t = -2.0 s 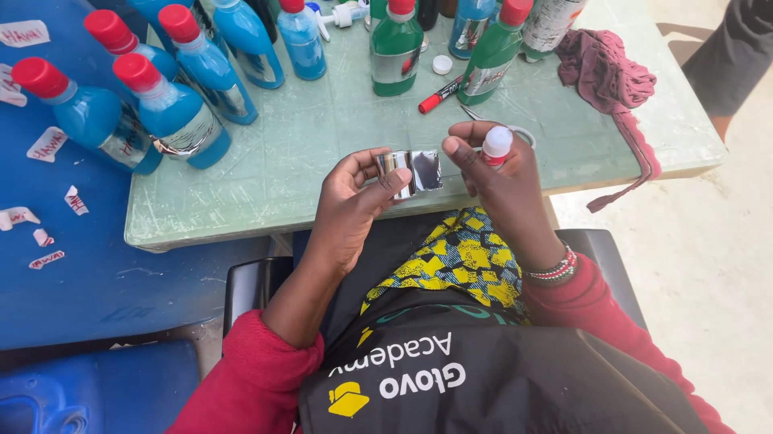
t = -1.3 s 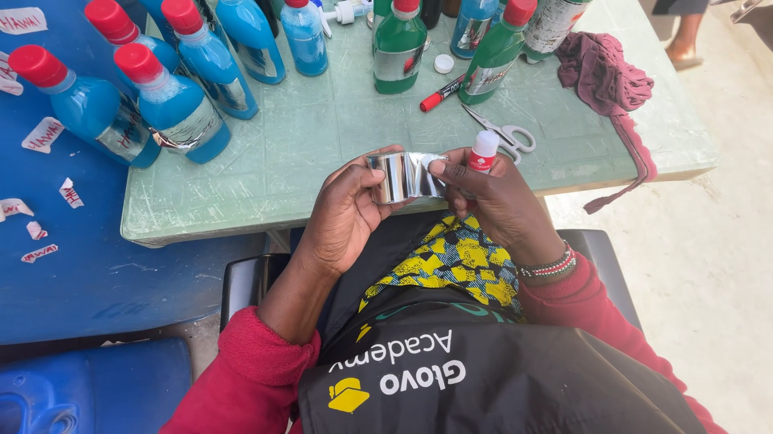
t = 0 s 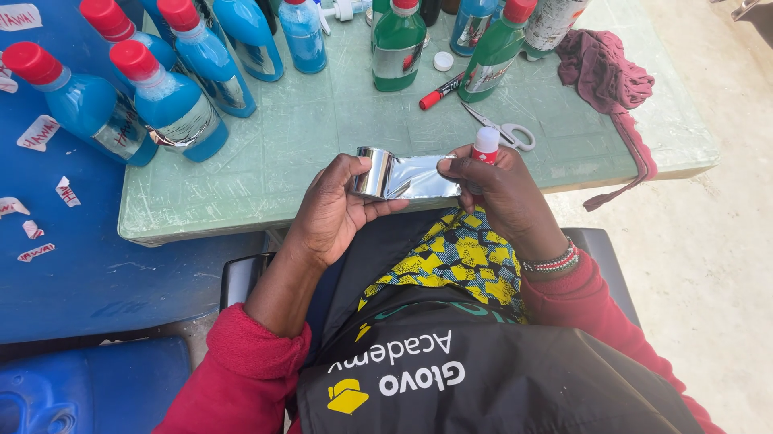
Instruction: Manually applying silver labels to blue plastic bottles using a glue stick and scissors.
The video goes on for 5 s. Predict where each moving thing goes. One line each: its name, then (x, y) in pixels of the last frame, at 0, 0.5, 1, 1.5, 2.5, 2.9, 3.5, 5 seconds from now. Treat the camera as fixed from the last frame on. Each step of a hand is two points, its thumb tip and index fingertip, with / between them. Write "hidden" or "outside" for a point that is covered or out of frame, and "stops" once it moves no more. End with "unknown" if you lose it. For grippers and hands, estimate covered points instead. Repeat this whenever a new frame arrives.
red and white glue stick: (484, 147) (494, 141) (498, 139) (511, 135) (471, 135) (474, 134) (499, 123) (414, 135)
left hand: (370, 161)/(380, 164) (353, 151)/(380, 155) (379, 153)/(386, 161) (379, 155)/(368, 147) (393, 155)/(360, 146) (397, 192)/(362, 146) (391, 191)/(376, 137) (385, 193)/(380, 137)
right hand: (447, 166)/(443, 164) (451, 160)/(450, 160) (452, 159)/(453, 156) (465, 151)/(467, 151) (453, 153)/(463, 151) (454, 146)/(477, 138) (479, 132)/(488, 126) (419, 143)/(418, 107)

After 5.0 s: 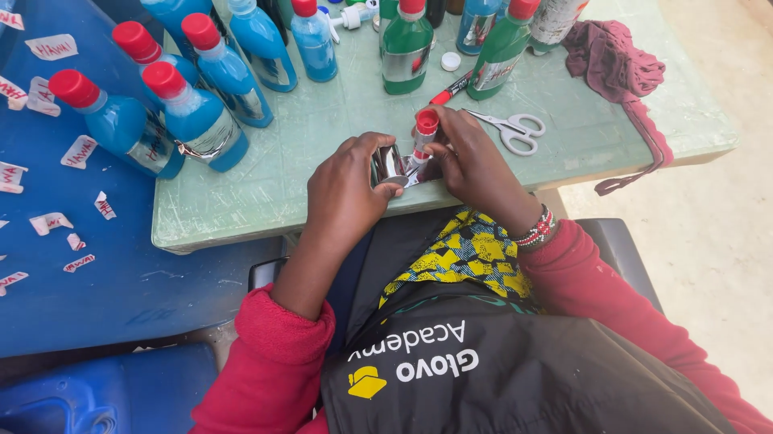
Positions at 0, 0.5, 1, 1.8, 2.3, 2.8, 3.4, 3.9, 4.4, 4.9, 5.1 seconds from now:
red and white glue stick: (423, 135) (493, 100) (479, 103) (455, 144) (514, 110) (434, 138) (495, 99) (469, 135) (421, 149) (454, 155) (506, 129)
right hand: (428, 142)/(426, 107) (491, 110)/(491, 86) (474, 115)/(479, 80) (453, 153)/(451, 121) (512, 117)/(513, 99) (433, 147)/(434, 110) (493, 109)/(498, 79) (468, 145)/(471, 119) (418, 162)/(417, 127) (450, 166)/(452, 134) (493, 143)/(509, 112)

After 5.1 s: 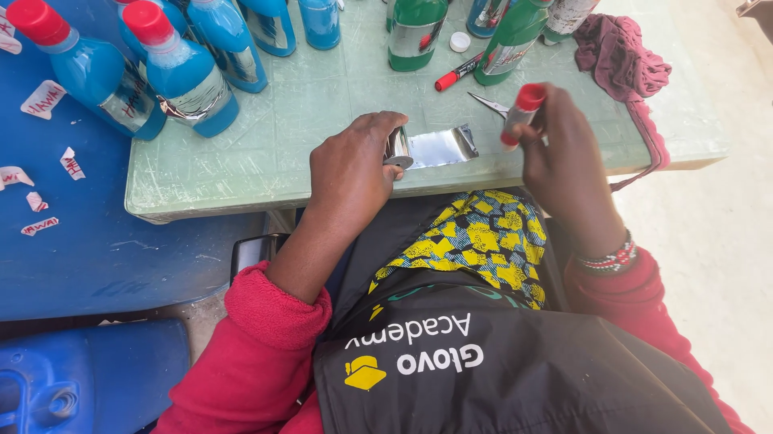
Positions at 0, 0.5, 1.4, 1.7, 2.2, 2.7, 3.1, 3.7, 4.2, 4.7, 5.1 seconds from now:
roll of silver label tape: (397, 147) (395, 147) (394, 146) (392, 147) (392, 148) (393, 149) (392, 149) (394, 149) (391, 149) (405, 139) (412, 153)
red and white glue stick: (521, 115) (449, 110) (430, 135) (478, 110) (491, 128) (488, 114) (511, 125) (556, 99) (538, 58) (547, 70) (547, 70)
white-handled scissors: (498, 110) (498, 110) (498, 110) (498, 110) (498, 110) (498, 110) (498, 110) (498, 110) (498, 110) (588, 98) (613, 108)
left hand: (397, 174)/(399, 121) (397, 175)/(399, 120) (392, 174)/(396, 121) (396, 178)/(397, 122) (396, 179)/(395, 122) (397, 180)/(397, 123) (393, 176)/(393, 122) (397, 178)/(398, 122) (393, 180)/(395, 122) (433, 160)/(408, 96) (427, 120)/(416, 119)
right hand: (506, 128)/(525, 97) (443, 122)/(452, 83) (426, 146)/(427, 112) (476, 119)/(481, 94) (499, 142)/(490, 118) (483, 122)/(490, 101) (505, 133)/(517, 105) (545, 92)/(551, 82) (541, 58)/(560, 44) (526, 136)/(534, 104) (525, 157)/(524, 140)

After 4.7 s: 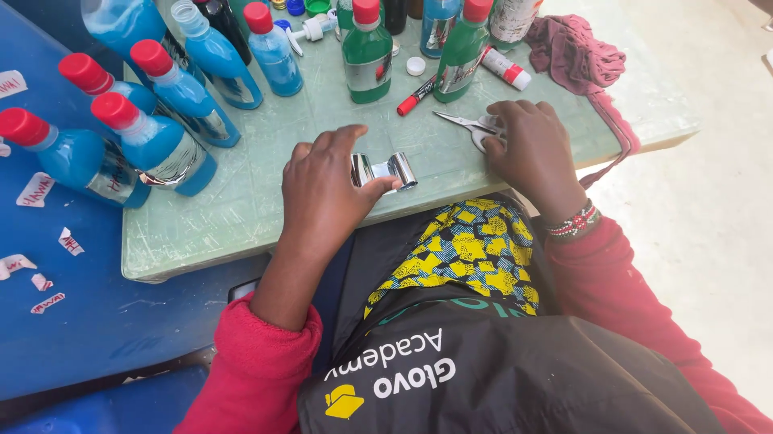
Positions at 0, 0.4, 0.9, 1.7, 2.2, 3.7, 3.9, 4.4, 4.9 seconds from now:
white-handled scissors: (478, 127) (475, 148) (472, 133) (468, 190) (449, 201) (399, 185) (400, 184) (383, 177) (427, 161)
left hand: (395, 184)/(360, 129) (388, 145)/(378, 146) (399, 147)/(391, 156) (400, 122)/(368, 143) (394, 114)/(371, 107) (399, 96)/(378, 79) (398, 95)/(378, 81) (399, 95)/(379, 78) (388, 92)/(370, 79)
right hand: (487, 143)/(490, 113) (486, 165)/(484, 149) (473, 159)/(457, 137) (473, 206)/(455, 187) (463, 216)/(443, 200) (418, 192)/(424, 182) (422, 194)/(429, 184) (401, 183)/(412, 173) (446, 175)/(457, 149)

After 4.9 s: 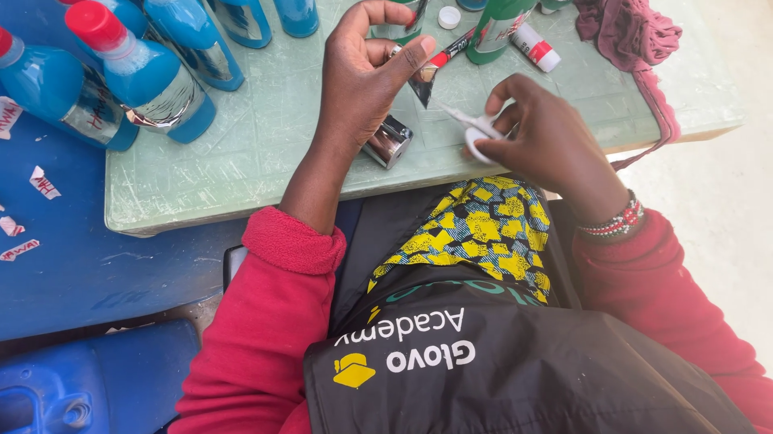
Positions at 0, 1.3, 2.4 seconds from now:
roll of silver label tape: (388, 141) (458, 92) (453, 88)
white-handled scissors: (475, 128) (494, 99) (494, 99)
silver label strip: (419, 78) (346, 124) (416, 144)
left hand: (431, 42)/(410, 23) (351, 80)/(327, 54) (398, 166)/(397, 133)
right hand: (478, 147)/(494, 118) (451, 104)/(477, 49) (454, 137)/(458, 136)

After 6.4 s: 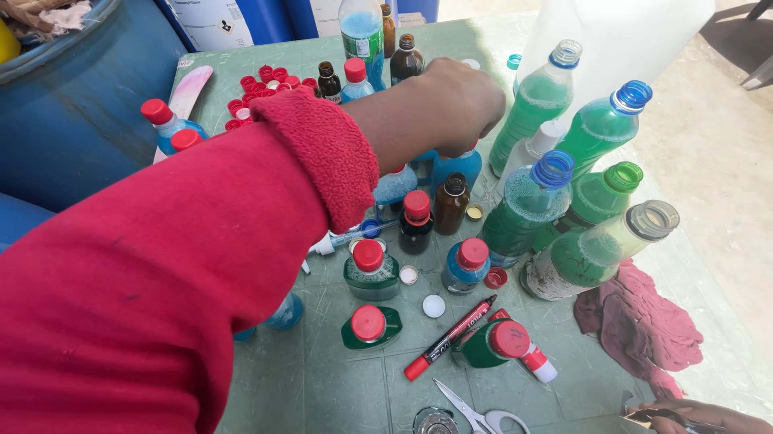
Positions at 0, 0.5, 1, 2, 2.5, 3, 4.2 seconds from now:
silver label strip: hidden hidden (652, 426) (630, 431) outside outside hidden
tall ribbed bottle of green liquid: (535, 108) (535, 108) (535, 108) (501, 74) hidden hidden outside
left hand: (442, 143)/(471, 133) (459, 71)/(474, 62) (458, 78)/(469, 64) (523, 20)/(509, 12) unknown

